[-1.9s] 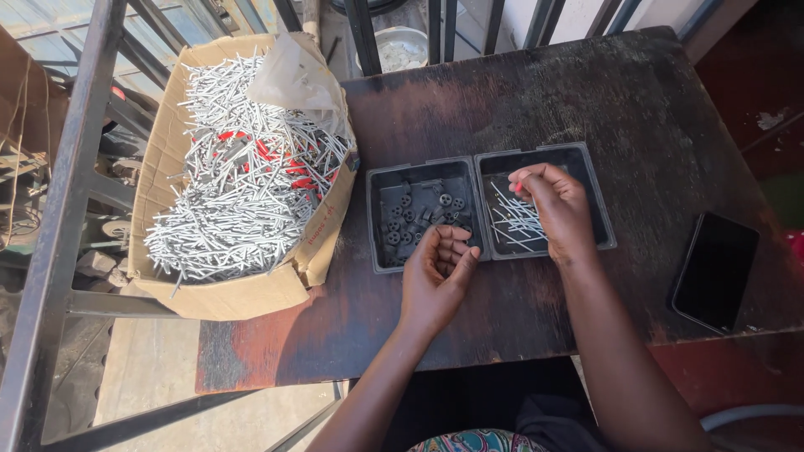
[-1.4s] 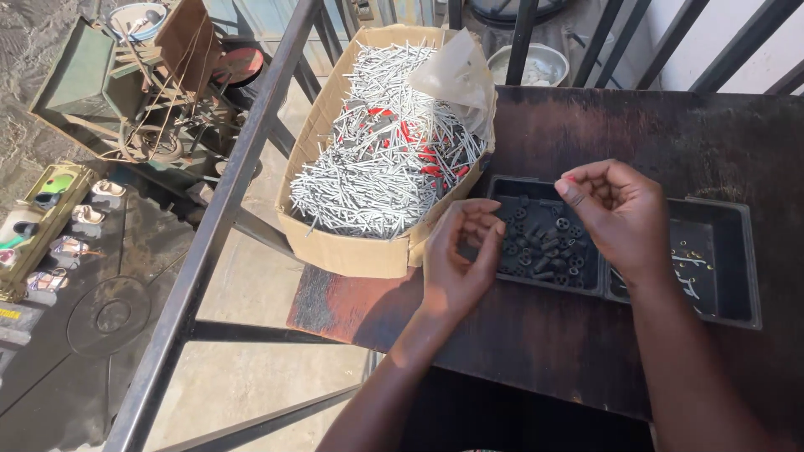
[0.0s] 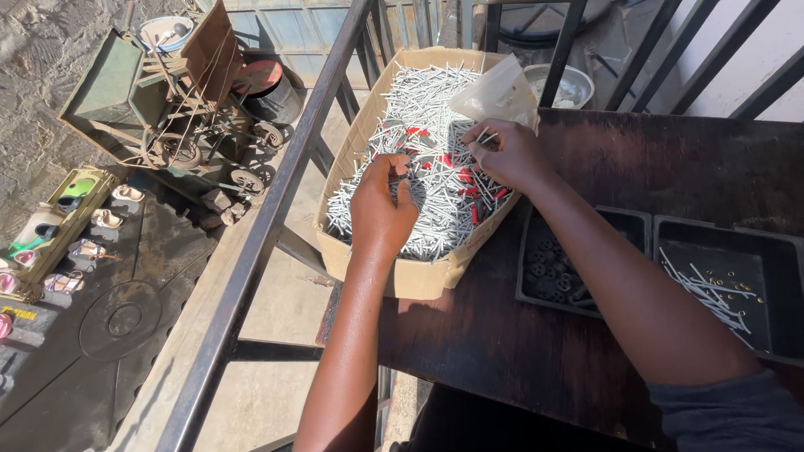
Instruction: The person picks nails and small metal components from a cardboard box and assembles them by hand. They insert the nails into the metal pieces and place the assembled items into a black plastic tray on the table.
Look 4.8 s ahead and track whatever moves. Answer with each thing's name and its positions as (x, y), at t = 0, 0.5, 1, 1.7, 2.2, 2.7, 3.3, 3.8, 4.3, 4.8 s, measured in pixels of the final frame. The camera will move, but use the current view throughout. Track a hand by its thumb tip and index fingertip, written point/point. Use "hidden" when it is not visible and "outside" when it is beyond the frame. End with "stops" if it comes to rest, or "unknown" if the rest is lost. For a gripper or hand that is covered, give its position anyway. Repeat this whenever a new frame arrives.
dark grey cylindrical piece: hidden hidden hidden hidden hidden hidden hidden (401, 127) (535, 196) (688, 276)
small dark grey pieces: hidden hidden hidden (442, 125) hidden hidden (483, 144) (626, 227) (740, 278) (779, 299)
left hand: (399, 183)/(402, 158) (417, 165)/(420, 160) (415, 168)/(415, 157) (409, 170)/(414, 159) (409, 171)/(419, 167) (401, 148)/(400, 138) (426, 180)/(423, 170) (409, 150)/(407, 146) (647, 238)/(666, 238) (702, 277)/(699, 266)
right hand: (478, 148)/(469, 141) (488, 148)/(476, 139) (439, 154)/(439, 156) (436, 131)/(436, 132) (438, 168)/(448, 168) (432, 185)/(437, 178) (487, 143)/(481, 128) (639, 220)/(626, 207) (738, 276)/(744, 265) (738, 279)/(731, 270)

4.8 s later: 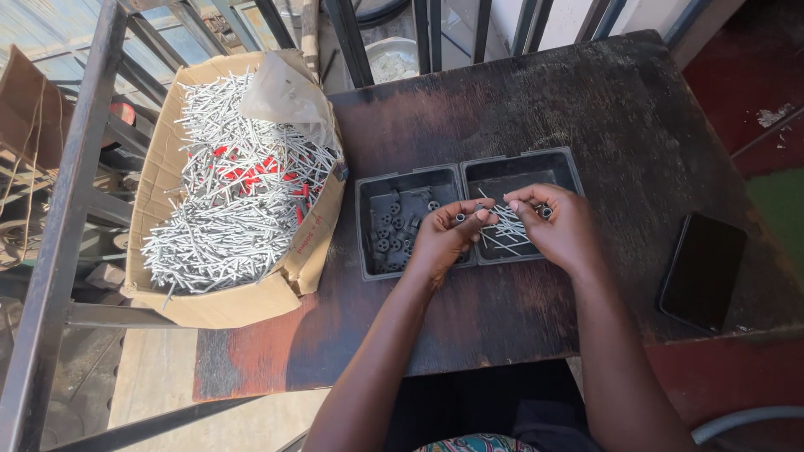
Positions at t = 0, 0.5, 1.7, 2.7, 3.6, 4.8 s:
dark grey cylindrical piece: (482, 213) (485, 205) (499, 215) (468, 199) hidden hidden
small dark grey pieces: (543, 211) (521, 225) (579, 207) hidden hidden hidden
white nail: hidden hidden (530, 195) (499, 228) (523, 221) (447, 194)
red plastic sleeve: hidden hidden hidden (467, 217) (515, 194) (457, 163)
left hand: (489, 211)/(491, 201) (482, 209)/(487, 198) (503, 217)/(506, 206) (466, 197)/(476, 189) (416, 195)/(419, 186) (420, 224)/(415, 199)
right hand: (512, 204)/(506, 198) (503, 237)/(505, 229) (541, 179)/(536, 184) (495, 215)/(484, 218) (511, 205)/(503, 206) (456, 172)/(443, 173)

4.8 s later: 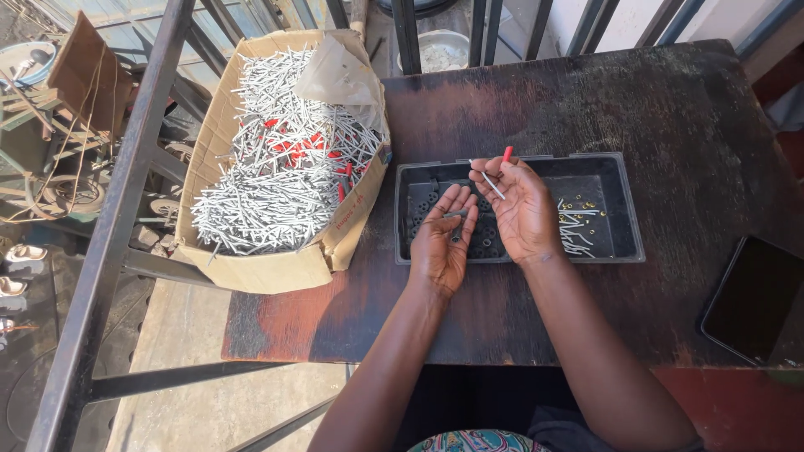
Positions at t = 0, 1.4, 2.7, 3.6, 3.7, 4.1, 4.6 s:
red plastic sleeve: (507, 154) (501, 209) (535, 222) (550, 223) (552, 224) (559, 224) (536, 257)
red plastic sleeve: hidden hidden (444, 208) (467, 229) (470, 225) (555, 236) (529, 262)
left hand: (458, 214)/(455, 189) (450, 220)/(448, 186) (437, 208)/(437, 206) (462, 216)/(465, 232) (465, 214)/(470, 231) (465, 220)/(468, 229) (546, 270)/(530, 256)
right hand: (505, 164)/(491, 164) (504, 212)/(488, 198) (507, 197)/(505, 199) (466, 232)/(468, 219) (479, 223)/(476, 219) (590, 189)/(546, 182) (610, 214)/(520, 203)

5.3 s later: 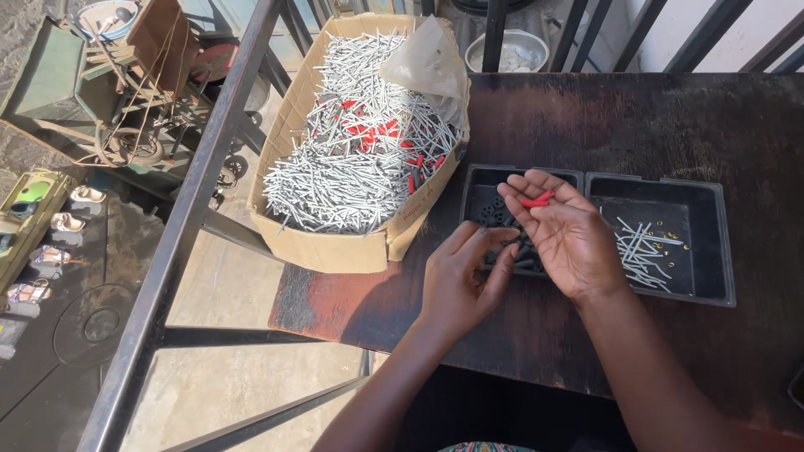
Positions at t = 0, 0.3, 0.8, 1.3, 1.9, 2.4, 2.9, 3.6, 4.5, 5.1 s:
red plastic sleeve: (544, 197) (435, 121) hidden hidden hidden hidden hidden hidden hidden hidden
red plastic sleeve: (534, 203) (431, 125) hidden hidden hidden hidden hidden hidden hidden hidden
left hand: (517, 249)/(519, 235) (475, 248)/(478, 238) (464, 253)/(470, 243) (471, 258)/(478, 247) (462, 246)/(468, 237) (475, 258)/(482, 247) (417, 191)/(413, 192) (372, 133)/(378, 127) (365, 136)/(370, 135) (339, 101)/(343, 102)
right hand: (536, 213)/(527, 175) (452, 129)/(422, 116) (439, 132)/(433, 135) (438, 132)/(426, 133) (437, 104)/(436, 101) (421, 150)/(403, 146) (417, 158)/(409, 155) (405, 121)/(393, 104) (409, 107)/(405, 104) (413, 141)/(395, 144)

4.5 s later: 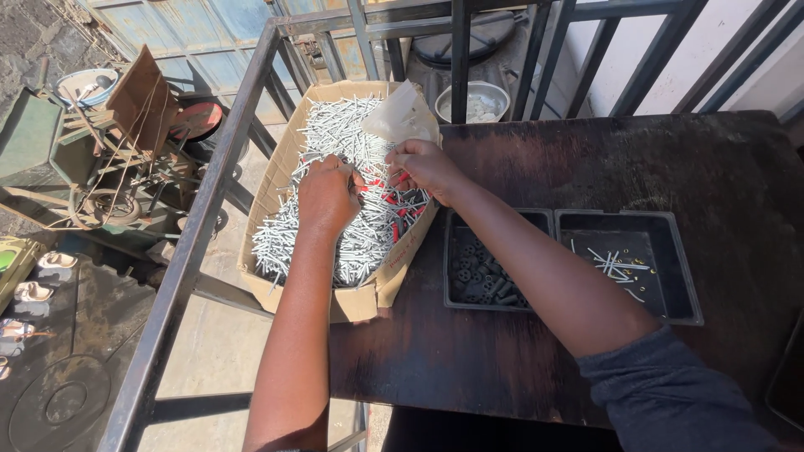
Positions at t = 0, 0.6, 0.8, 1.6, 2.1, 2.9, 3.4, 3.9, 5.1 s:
long bent white nail: hidden hidden hidden hidden hidden hidden (366, 201) (559, 336) (583, 284)
dark grey cylindrical piece: hidden hidden hidden hidden hidden (651, 301) (670, 293) hidden hidden
left hand: (353, 191)/(358, 190) (329, 163)/(333, 164) (326, 161)/(330, 161) (344, 176)/(348, 175) (355, 183)/(364, 181) (360, 235)/(371, 227) (339, 187)/(320, 181) (538, 306)/(530, 283) (526, 287)/(533, 257)
right hand: (392, 163)/(388, 160) (399, 193)/(382, 197) (386, 186)/(370, 187) (389, 209)/(378, 208) (391, 163)/(389, 162) (665, 294)/(651, 290) (687, 288)/(674, 283) (566, 323)/(550, 318) (573, 283)/(573, 277)

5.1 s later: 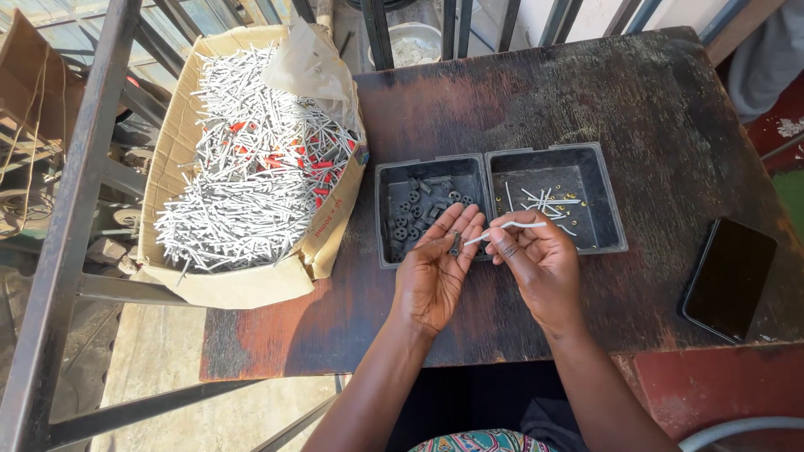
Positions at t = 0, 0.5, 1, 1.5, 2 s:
long bent white nail: (505, 230) (533, 228) (527, 230) (512, 236) (499, 267)
dark grey cylindrical piece: (455, 245) (466, 241) (461, 242) (431, 239) (456, 254)
left hand: (454, 240)/(461, 207) (478, 247)/(477, 196) (471, 251)/(469, 201) (425, 235)/(423, 216) (444, 260)/(442, 241)
right hand: (494, 231)/(496, 224) (522, 228)/(522, 224) (515, 231)/(512, 226) (498, 238)/(496, 234) (463, 264)/(460, 258)

